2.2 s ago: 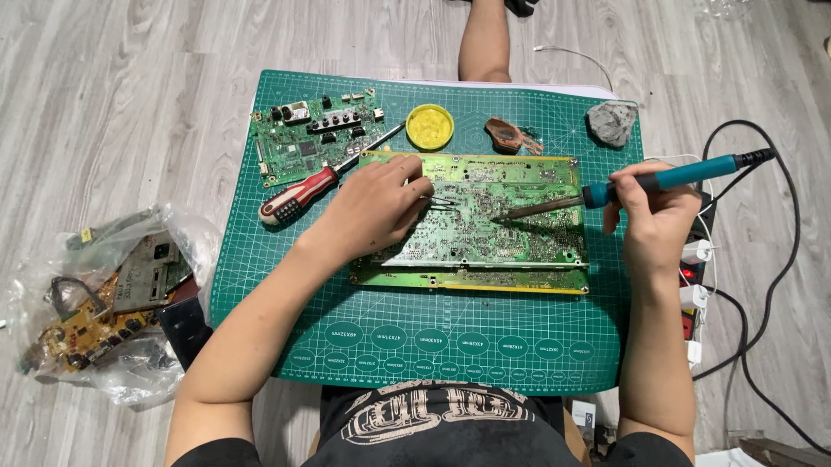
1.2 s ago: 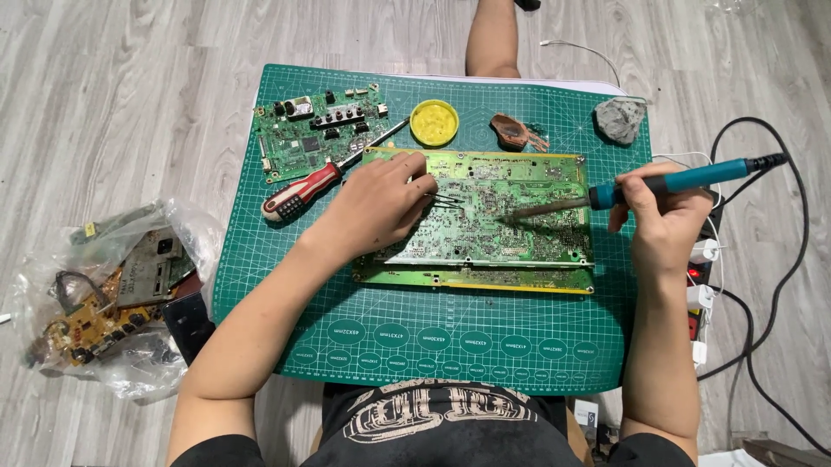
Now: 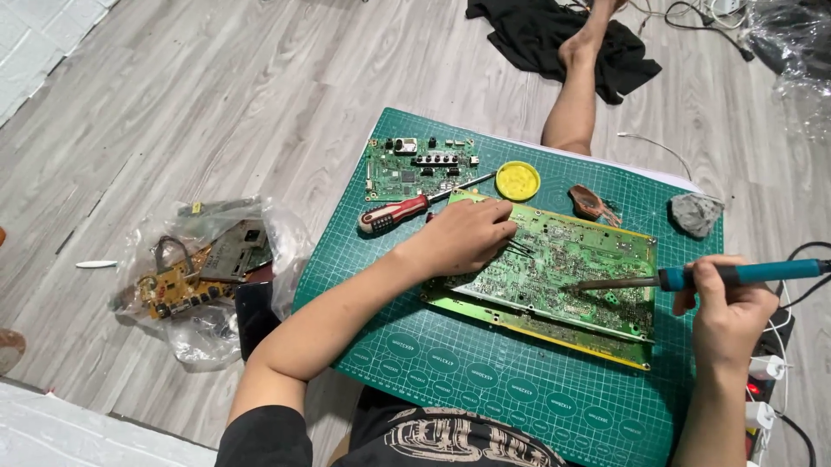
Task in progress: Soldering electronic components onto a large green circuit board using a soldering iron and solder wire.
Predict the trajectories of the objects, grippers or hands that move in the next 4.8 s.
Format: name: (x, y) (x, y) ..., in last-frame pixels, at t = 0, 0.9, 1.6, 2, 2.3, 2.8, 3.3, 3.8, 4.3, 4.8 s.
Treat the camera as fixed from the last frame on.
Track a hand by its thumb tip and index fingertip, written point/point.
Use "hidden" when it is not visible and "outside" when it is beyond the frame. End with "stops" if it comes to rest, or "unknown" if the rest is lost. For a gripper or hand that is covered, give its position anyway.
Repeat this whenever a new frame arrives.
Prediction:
thin metal tweezers: (512, 245) (517, 246) (513, 242) (513, 242) (514, 242) (520, 245) (528, 247) (503, 240) (515, 247) (513, 240)
left hand: (499, 241)/(497, 232) (495, 240)/(505, 234) (492, 235)/(506, 230) (487, 243)/(500, 229) (492, 240)/(500, 230) (497, 242)/(505, 235) (512, 245)/(515, 236) (494, 240)/(495, 226) stops
right hand: (702, 266)/(698, 267) (693, 263)/(692, 262) (689, 258)/(689, 258) (695, 263)/(701, 262) (685, 268)/(689, 262) (678, 267)/(686, 261) (689, 263)/(695, 262) (690, 265)/(694, 265) (700, 264)/(702, 264) (675, 268)/(684, 265)

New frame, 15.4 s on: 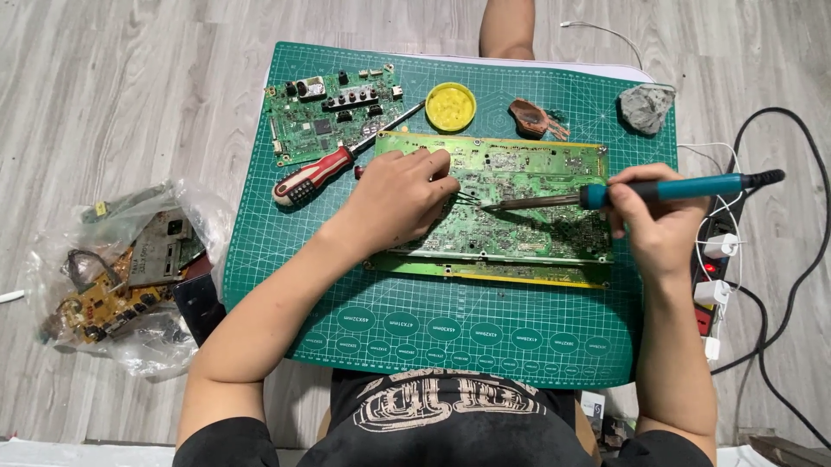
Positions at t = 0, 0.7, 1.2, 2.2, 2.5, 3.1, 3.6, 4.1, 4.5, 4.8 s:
teal-handled soldering iron: (632, 192) (633, 190) (628, 191) (627, 189) (626, 189) (627, 198) (624, 198) (655, 194) (682, 186) (692, 188)
right hand: (615, 190)/(619, 182) (617, 185)/(620, 180) (610, 187)/(613, 182) (611, 188)/(613, 179) (609, 187)/(611, 180) (604, 201)/(606, 188) (603, 201)/(604, 188) (641, 186)/(641, 186) (677, 171)/(674, 177) (688, 171)/(685, 176)

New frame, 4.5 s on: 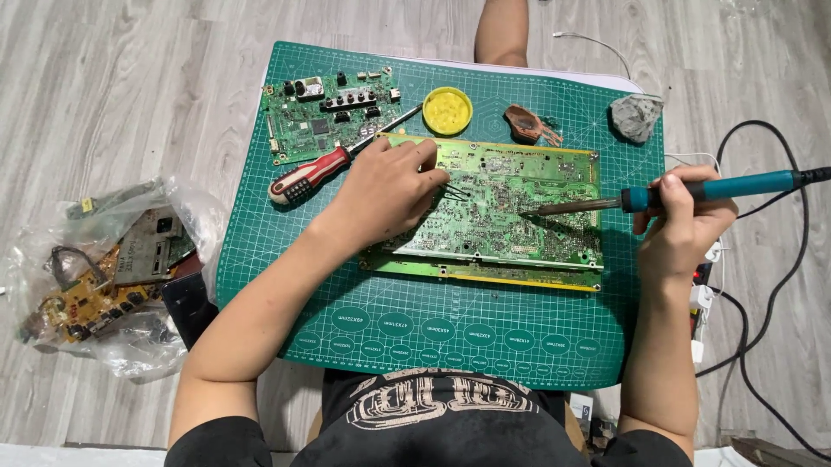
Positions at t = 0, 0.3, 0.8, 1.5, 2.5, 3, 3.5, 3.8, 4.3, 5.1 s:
thin metal tweezers: (448, 191) (450, 189) (451, 192) (451, 192) (453, 194) (428, 185) (410, 172) (411, 158) (429, 172) (431, 169)
left hand: (435, 185)/(432, 178) (434, 185)/(434, 178) (437, 189)/(435, 182) (438, 188)/(437, 182) (437, 193)/(436, 185) (415, 186)/(410, 173) (394, 168)/(391, 160) (397, 157)/(394, 150) (416, 164)/(408, 166) (419, 159)/(406, 166)

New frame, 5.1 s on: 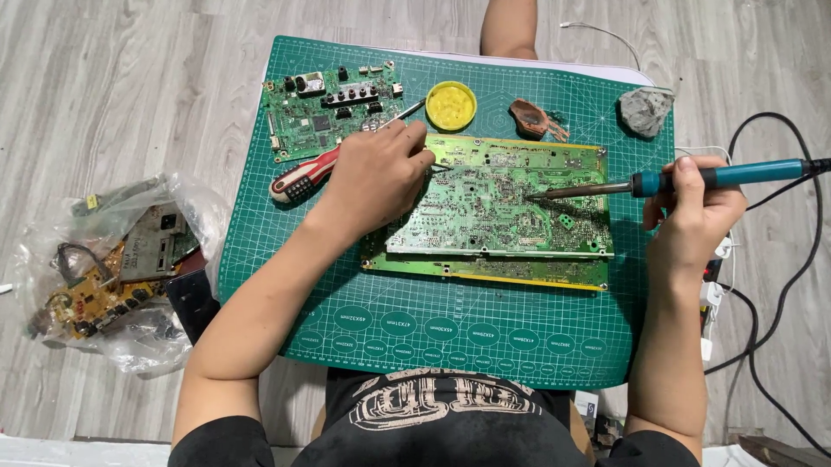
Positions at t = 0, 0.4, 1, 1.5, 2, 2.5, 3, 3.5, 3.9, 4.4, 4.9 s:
teal-handled soldering iron: (687, 179) (687, 179) (685, 183) (691, 182) (691, 178) (692, 173) (714, 182) (692, 187) (698, 200) (662, 204) (657, 202)
thin metal tweezers: (434, 167) (436, 166) (436, 166) (440, 165) (440, 168) (438, 170) (437, 169) (467, 211) (467, 212) (464, 203) (461, 206)
left hand: (422, 157)/(408, 165) (422, 159)/(411, 163) (422, 158)/(413, 163) (426, 165)/(418, 161) (429, 161)/(416, 165) (426, 160)/(414, 163) (426, 161)/(415, 162) (451, 204)/(448, 199) (450, 202)/(449, 197) (452, 197)/(445, 193) (450, 200)/(442, 195)
right hand: (685, 162)/(675, 172) (685, 162)/(676, 174) (685, 163)/(673, 176) (690, 161)/(679, 177) (688, 159)/(679, 174) (687, 154)/(680, 163) (720, 160)/(705, 177) (690, 167)/(682, 179) (697, 182)/(695, 183) (651, 191)/(648, 196) (646, 188)/(645, 194)

